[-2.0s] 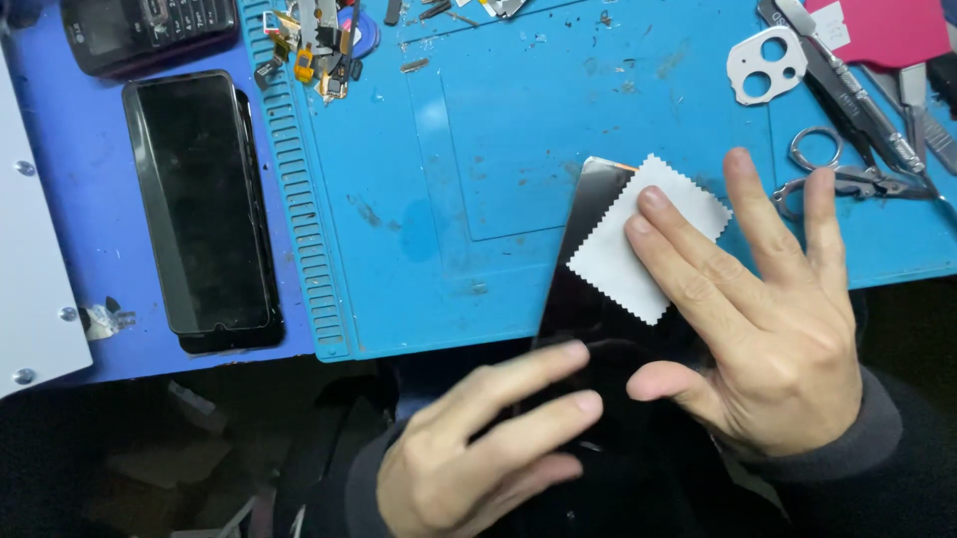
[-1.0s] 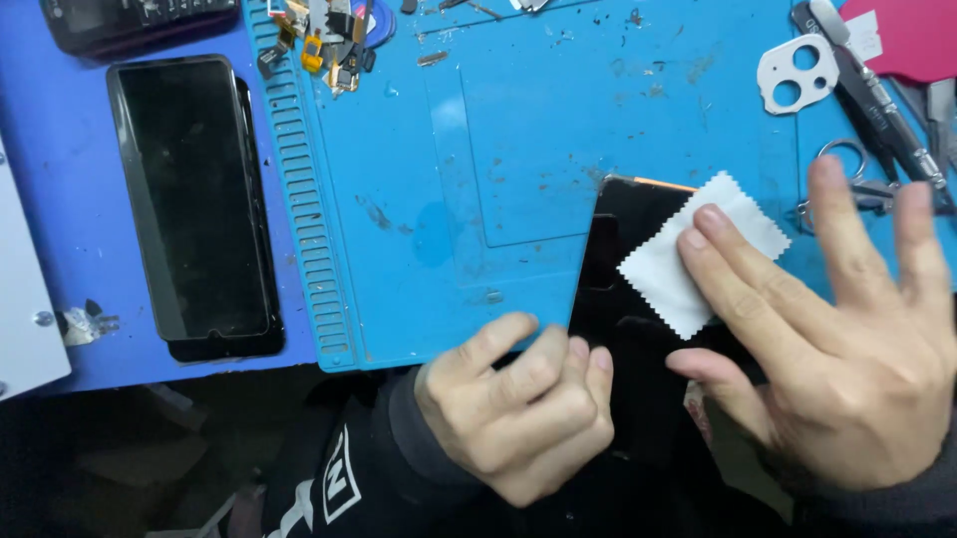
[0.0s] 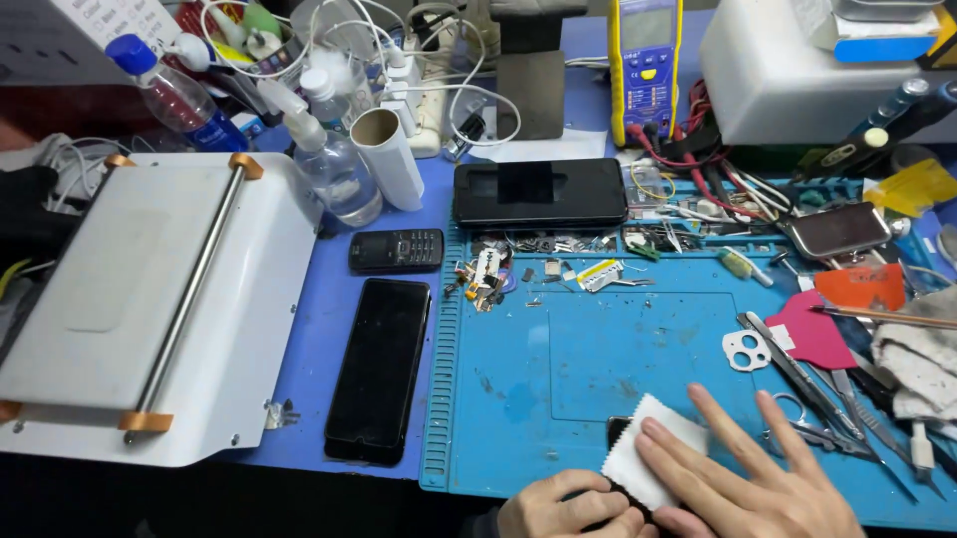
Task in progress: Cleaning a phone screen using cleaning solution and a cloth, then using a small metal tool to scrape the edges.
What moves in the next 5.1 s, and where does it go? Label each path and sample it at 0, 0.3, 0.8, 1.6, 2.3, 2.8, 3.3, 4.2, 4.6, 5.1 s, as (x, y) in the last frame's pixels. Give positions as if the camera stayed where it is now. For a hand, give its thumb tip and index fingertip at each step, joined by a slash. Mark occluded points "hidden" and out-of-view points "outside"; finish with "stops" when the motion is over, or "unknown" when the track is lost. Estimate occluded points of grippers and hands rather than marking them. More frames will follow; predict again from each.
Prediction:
white cleaning cloth: (655, 451) (646, 468) (643, 485) (671, 521) (669, 509) (659, 512) (656, 509) (649, 499) stops
black phone screen with orange strip: (653, 486) (648, 491) (660, 528) (665, 530) (656, 519) (650, 518) (644, 514) (636, 505) stops
metal scraper knife: (803, 381) (803, 381) (803, 381) (803, 381) (818, 398) hidden hidden (713, 460) (719, 463) (711, 460)
left hand: (624, 518)/(633, 522) (628, 528)/(620, 535) outside outside outside/(683, 531) (639, 529)/(655, 504) (639, 529)/(648, 508) (629, 519)/(631, 513) stops
right hand: (647, 518)/(637, 446) (647, 521)/(625, 451) outside/(631, 477) outside/(679, 533) (859, 426)/(852, 411) unknown

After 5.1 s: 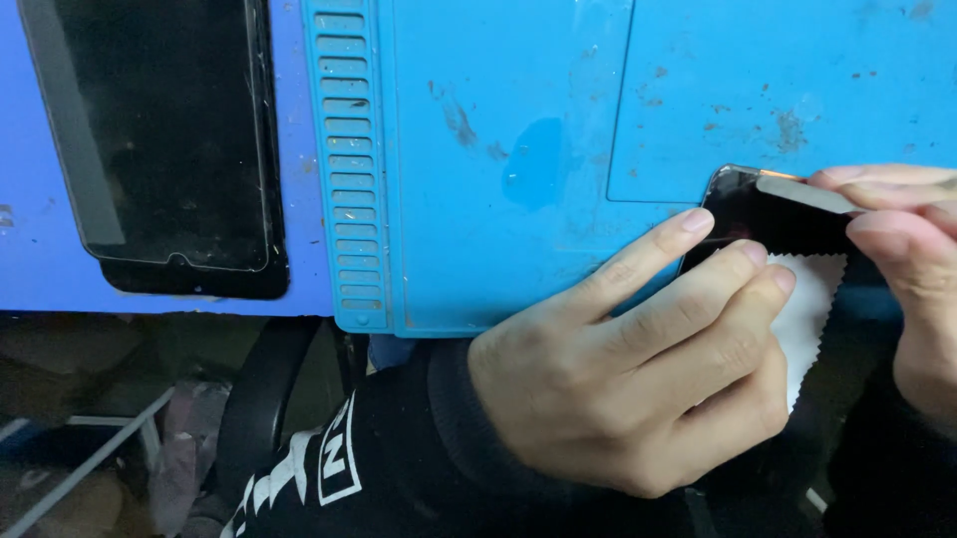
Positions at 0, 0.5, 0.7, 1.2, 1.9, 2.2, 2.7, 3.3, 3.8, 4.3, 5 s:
white cleaning cloth: (790, 329) (794, 332) (799, 334) (801, 338) (810, 338) (805, 336) (805, 338) (800, 338) (802, 340) (794, 348) (799, 351)
black phone screen with orange strip: (745, 329) (749, 332) (753, 333) (755, 337) (763, 338) (758, 337) (758, 338) (754, 339) (757, 341) (756, 350) (762, 354)
metal scraper knife: (882, 214) (886, 208) (886, 209) (886, 210) (896, 212) (882, 207) (889, 206) (894, 216) (898, 215) (943, 193) (928, 206)
left hand: (710, 355)/(725, 348) (719, 358)/(726, 352) (720, 358)/(730, 352) (721, 354)/(736, 347) (722, 353)/(737, 346) (721, 354)/(737, 346) (732, 356)/(737, 349) (725, 354)/(735, 347) (727, 358)/(738, 350) (733, 356)/(737, 350) (741, 349)/(738, 348)
right hand: (898, 213)/(866, 194) (898, 206)/(861, 198) (895, 208)/(862, 203) (882, 217)/(877, 217) (889, 219)/(900, 225) (879, 210)/(877, 224) (882, 212)/(889, 226) (884, 215)/(874, 229) (889, 214)/(870, 229) (938, 195)/(883, 194) (914, 187)/(893, 204)

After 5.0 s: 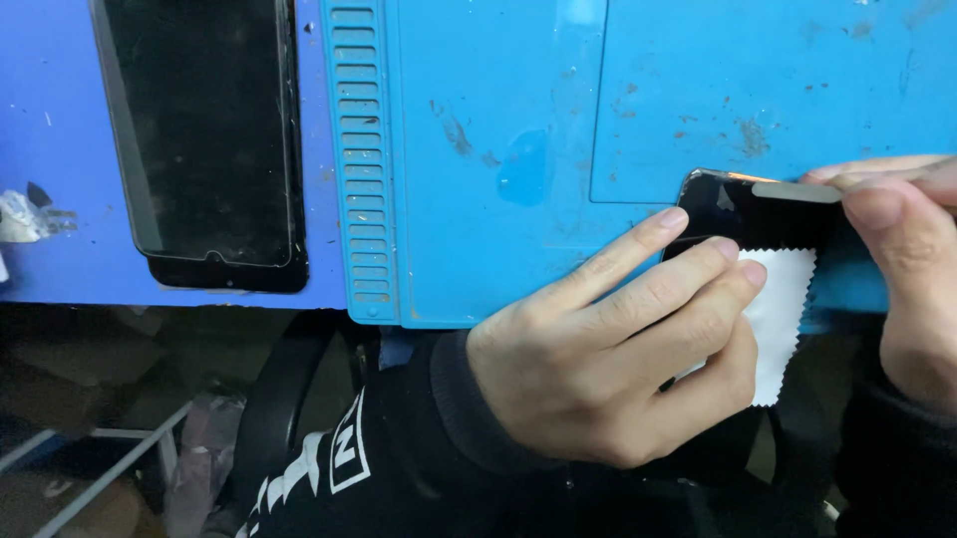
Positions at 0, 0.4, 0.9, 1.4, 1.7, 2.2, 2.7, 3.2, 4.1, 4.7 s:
metal scraper knife: (873, 199) (861, 196) (859, 196) (850, 201) (833, 195) (821, 195) stops
left hand: (708, 325)/(706, 325) (708, 331)/(716, 323) (707, 334)/(707, 325) (703, 335)/(704, 325) (702, 340)/(701, 327) stops
right hand: (868, 185)/(854, 203) (859, 190)/(853, 203) (845, 190)/(845, 208) (834, 194)/(850, 208) (824, 187)/(837, 196) (815, 186)/(820, 201) (809, 185)/(822, 198) (809, 188)/(822, 202) (804, 186)/(830, 188) (805, 186)/(824, 198)

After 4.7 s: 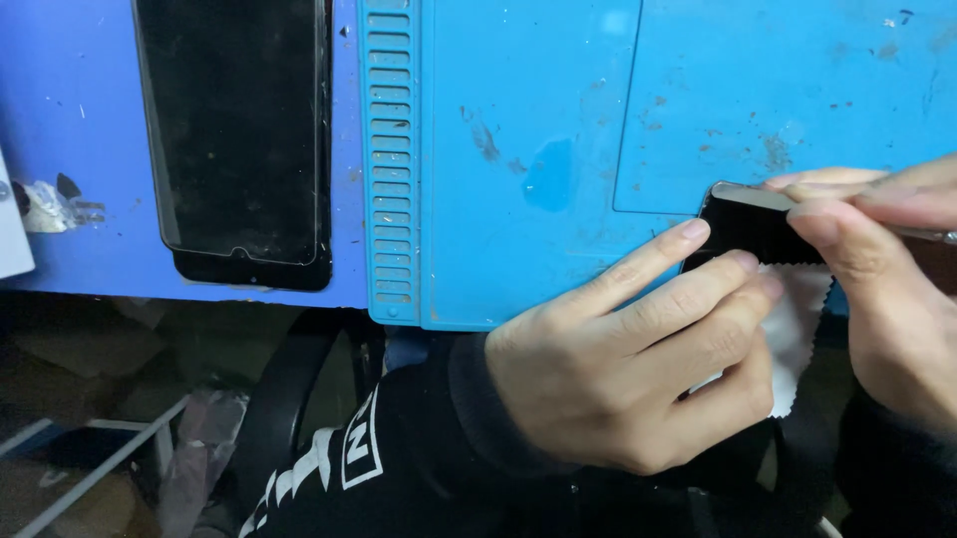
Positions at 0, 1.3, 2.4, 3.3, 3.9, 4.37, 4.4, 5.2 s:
left hand: (718, 352)/(715, 340) (719, 352)/(716, 340) (718, 354)/(723, 339) (719, 357)/(726, 334) (717, 359)/(731, 337) (722, 356)/(732, 339) (721, 355)/(732, 337) (734, 363)/(732, 338)
right hand: (817, 203)/(837, 215) (817, 202)/(844, 205) (816, 205)/(841, 208) (815, 203)/(837, 202) (812, 197)/(830, 208) (812, 206)/(818, 211) stops

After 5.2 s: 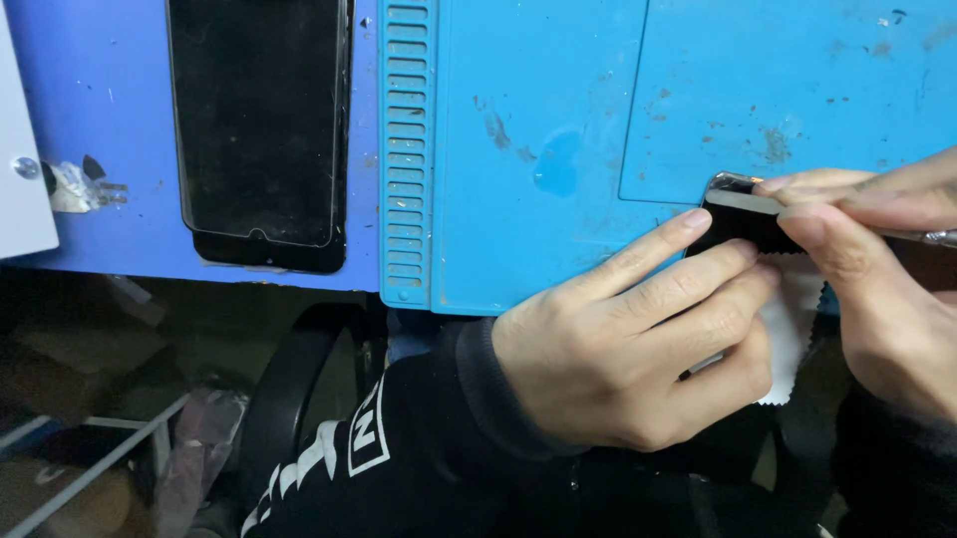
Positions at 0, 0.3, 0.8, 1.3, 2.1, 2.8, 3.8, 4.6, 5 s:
white cleaning cloth: (773, 326) (774, 328) (781, 334) (777, 356) (775, 344) (769, 339) (794, 358) (803, 340) (808, 356)
black phone screen with orange strip: (743, 327) (744, 330) (751, 335) (752, 359) (746, 344) (741, 341) (771, 363) (784, 351) (792, 354)
metal scraper knife: (830, 217) (831, 219) (846, 212) outside (850, 158) (836, 166) outside outside outside
left hand: (741, 348)/(739, 324) (736, 345)/(739, 326) (748, 345)/(737, 329) (760, 357)/(747, 349) (722, 356)/(734, 331) (731, 347)/(732, 330) (760, 379)/(764, 361) (737, 359)/(793, 342) (798, 397)/(794, 379)
right hand: (814, 203)/(820, 212) (808, 202)/(818, 217) (821, 202)/(845, 208) outside/(937, 197) (841, 148)/(866, 136) (820, 146)/(813, 158) outside outside/(953, 280) outside

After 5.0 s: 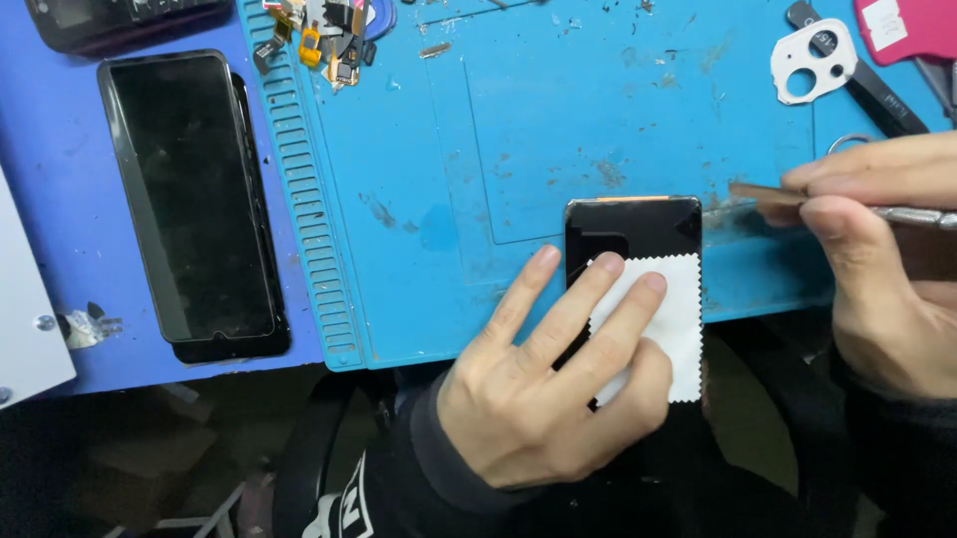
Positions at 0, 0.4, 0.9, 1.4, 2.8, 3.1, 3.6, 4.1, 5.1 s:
white cleaning cloth: (648, 330) (660, 327) (613, 318) (605, 323) stops
black phone screen with orange strip: (636, 332) (650, 336) (594, 319) (597, 331) stops
metal scraper knife: (849, 208) (829, 203) (785, 220) (735, 224) (719, 217) (727, 210) (717, 210) stops
left hand: (648, 368)/(640, 353) (664, 332)/(688, 299) (611, 339)/(639, 287) (596, 330)/(625, 286) (591, 297)/(610, 258) (592, 293)/(609, 255) (590, 299)/(609, 259) (600, 301)/(609, 261) (606, 301)/(612, 263)
right hand: (820, 193)/(821, 202) (810, 207)/(824, 205) (764, 206)/(786, 209) (708, 207)/(734, 217) (712, 208)/(719, 207) (715, 201)/(714, 210) (707, 203)/(713, 205) (702, 199)/(711, 201) (700, 201)/(716, 208)

